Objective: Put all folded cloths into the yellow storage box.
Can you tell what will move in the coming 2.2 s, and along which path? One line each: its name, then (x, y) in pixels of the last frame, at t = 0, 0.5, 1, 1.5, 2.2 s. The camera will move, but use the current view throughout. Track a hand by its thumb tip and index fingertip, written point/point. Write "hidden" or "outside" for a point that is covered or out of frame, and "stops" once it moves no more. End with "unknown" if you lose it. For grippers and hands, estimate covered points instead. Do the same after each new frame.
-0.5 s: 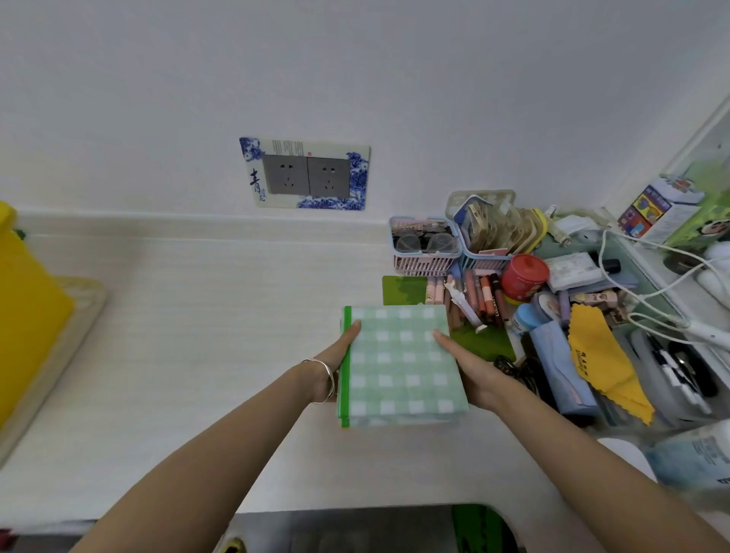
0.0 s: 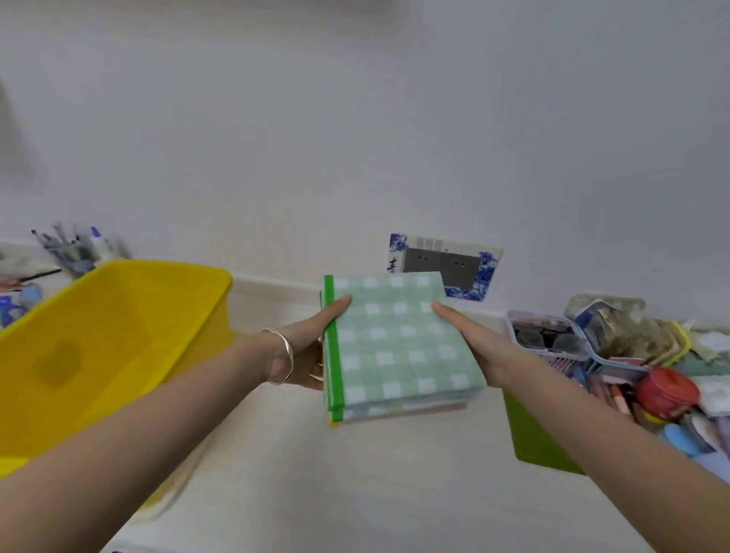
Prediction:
stack of folded green checkered cloths: (399, 343) (149, 287) (104, 315) (147, 373) (160, 382)
left hand: (352, 298)/(358, 340) (69, 260)/(115, 304) (37, 316)/(72, 352) (104, 382)/(119, 419) (121, 391)/(119, 431)
right hand: (432, 306)/(415, 324) (170, 232)/(165, 259) (90, 270)/(108, 296) (135, 336)/(151, 353) (146, 354)/(168, 359)

